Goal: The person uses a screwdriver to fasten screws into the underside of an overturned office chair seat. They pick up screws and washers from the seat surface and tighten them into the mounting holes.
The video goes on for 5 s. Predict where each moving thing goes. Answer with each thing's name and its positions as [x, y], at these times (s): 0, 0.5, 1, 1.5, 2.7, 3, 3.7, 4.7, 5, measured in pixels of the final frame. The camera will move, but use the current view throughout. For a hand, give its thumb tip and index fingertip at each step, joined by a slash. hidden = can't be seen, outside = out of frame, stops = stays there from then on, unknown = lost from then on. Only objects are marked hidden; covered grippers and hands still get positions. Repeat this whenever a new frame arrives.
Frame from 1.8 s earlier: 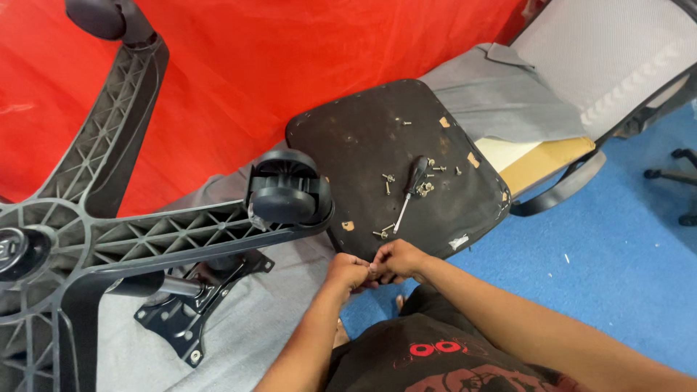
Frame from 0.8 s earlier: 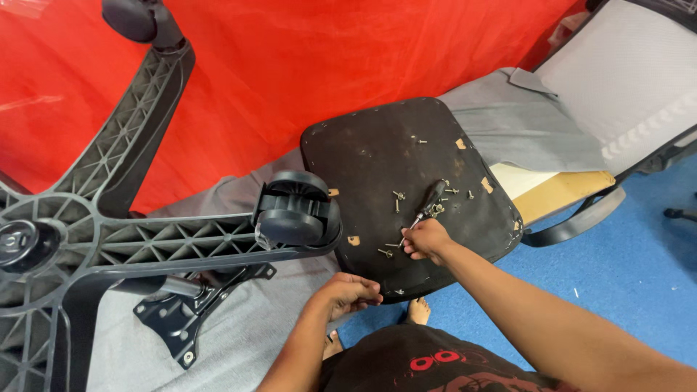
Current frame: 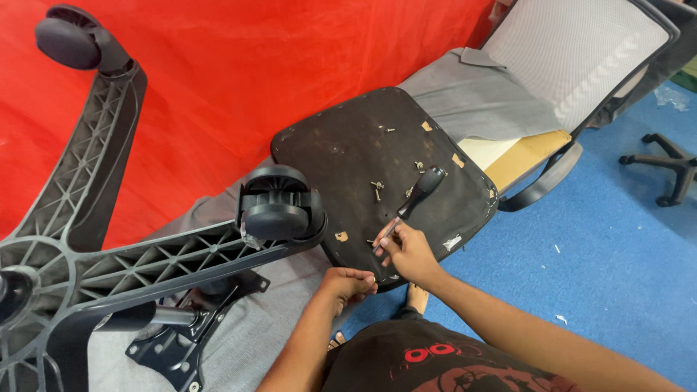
black-handled screwdriver: [407, 210] [407, 211] [397, 233] [394, 244] [398, 263] [395, 252] [403, 273] [387, 279] [387, 273]
left hand: [372, 278]/[371, 278] [372, 279]/[375, 276] [371, 277]/[375, 273] [373, 277]/[377, 274] [372, 275]/[377, 271] [372, 275]/[377, 275] [370, 276]/[376, 274] [364, 290]/[369, 282] [361, 285]/[370, 280]
right hand: [382, 238]/[379, 239] [383, 244]/[379, 245] [382, 264]/[377, 267] [382, 268]/[377, 270] [374, 277]/[376, 276] [372, 276]/[377, 275] [371, 278]/[376, 278] [383, 286]/[387, 283] [378, 283]/[388, 283]

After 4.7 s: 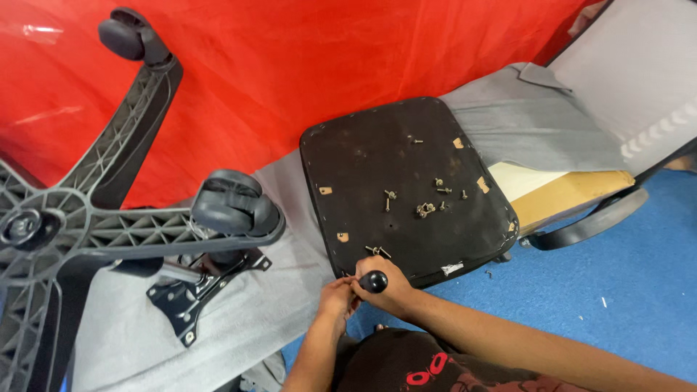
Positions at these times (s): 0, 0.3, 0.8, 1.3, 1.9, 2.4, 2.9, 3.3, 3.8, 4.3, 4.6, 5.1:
black-handled screwdriver: [369, 281] [371, 275] [370, 265] [360, 257] [363, 268] [363, 270] [337, 253] [339, 287] [342, 267] [350, 269] [354, 260] [350, 263]
right hand: [355, 285]/[361, 284] [351, 281]/[361, 284] [354, 292]/[361, 285] [353, 290]/[358, 284] [352, 291]/[358, 287] [350, 291]/[358, 284] [351, 286]/[361, 285] [353, 290]/[359, 285] [347, 293]/[360, 287] [344, 292]/[354, 273] [341, 269]/[341, 236] [338, 239]/[333, 255]

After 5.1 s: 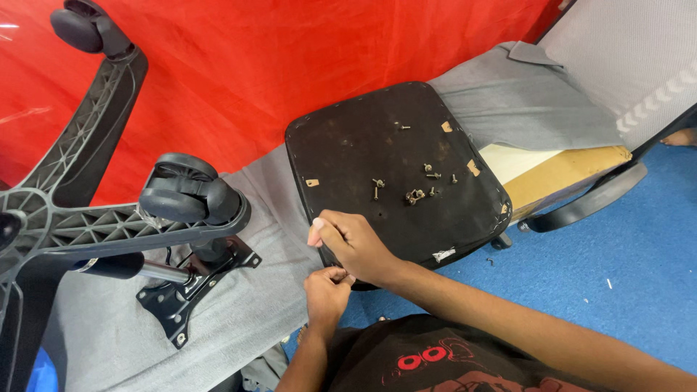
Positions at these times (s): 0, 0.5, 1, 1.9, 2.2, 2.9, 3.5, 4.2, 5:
right hand: [317, 224]/[314, 241] [329, 216]/[321, 237] [316, 235]/[314, 250] [308, 238]/[312, 243] [321, 237]/[326, 247] [318, 228]/[306, 245] [310, 242]/[308, 246] [326, 222]/[307, 240] [323, 223]/[317, 232]

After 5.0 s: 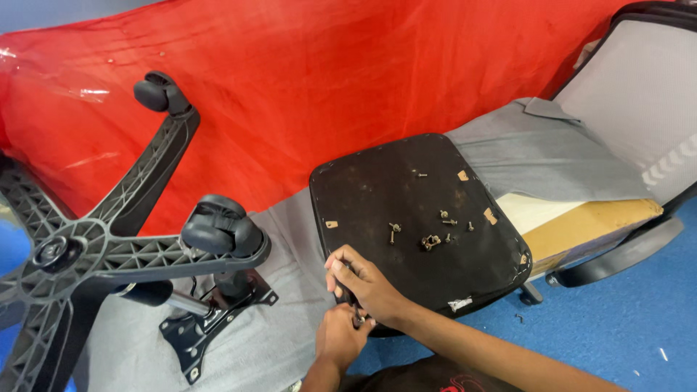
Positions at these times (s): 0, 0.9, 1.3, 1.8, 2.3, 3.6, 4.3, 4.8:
black-handled screwdriver: [347, 294] [347, 291] [342, 287] [344, 293] [350, 294] [332, 288] [335, 284] [307, 289]
left hand: [369, 321]/[360, 318] [369, 324]/[366, 321] [367, 320]/[368, 319] [363, 315]/[363, 315] [372, 312]/[366, 315] [372, 312]/[364, 317] [361, 309]/[356, 313] [363, 315]/[359, 315]
right hand: [334, 263]/[328, 272] [334, 268]/[333, 280] [334, 260]/[323, 273] [321, 270]/[324, 281] [336, 260]/[330, 280] [331, 259]/[320, 272] [338, 245]/[329, 260] [303, 273]/[291, 279]

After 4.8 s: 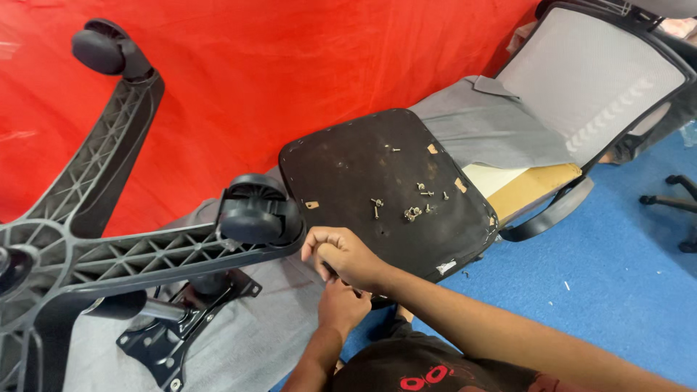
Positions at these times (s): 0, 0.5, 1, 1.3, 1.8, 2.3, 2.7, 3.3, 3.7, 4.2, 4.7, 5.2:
black-handled screwdriver: [330, 269] [341, 269] [353, 269] [347, 270] [354, 270] [358, 268] [361, 268] [361, 269] [362, 266] [359, 270] [349, 272] [352, 278]
left hand: [368, 290]/[362, 291] [365, 287]/[357, 281] [371, 293]/[360, 298] [369, 294]/[358, 298] [367, 294]/[358, 297] [370, 301]/[369, 303] [361, 290]/[371, 292] [357, 291]/[364, 302] stops
right hand: [323, 253]/[310, 260] [334, 254]/[325, 260] [344, 252]/[327, 252] [332, 243]/[329, 256] [348, 241]/[339, 261] [354, 235]/[342, 257] [369, 234]/[351, 251] [356, 242]/[346, 243] [357, 230]/[349, 252] [346, 251]/[336, 257] [336, 248]/[332, 265] [341, 257]/[336, 272]

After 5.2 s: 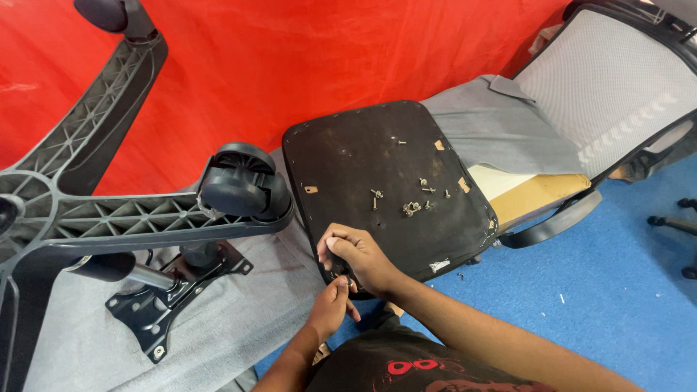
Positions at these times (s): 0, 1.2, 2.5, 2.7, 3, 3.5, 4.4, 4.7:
left hand: [344, 277]/[354, 293] [343, 277]/[356, 292] [342, 281]/[349, 284] [347, 292]/[350, 283] [356, 284]/[348, 285] stops
right hand: [333, 243]/[326, 257] [327, 246]/[331, 246] [343, 224]/[338, 242] [343, 223]/[338, 244] [340, 229]/[335, 249] [349, 225]/[325, 244] [337, 238]/[326, 249] [327, 242]/[329, 246]

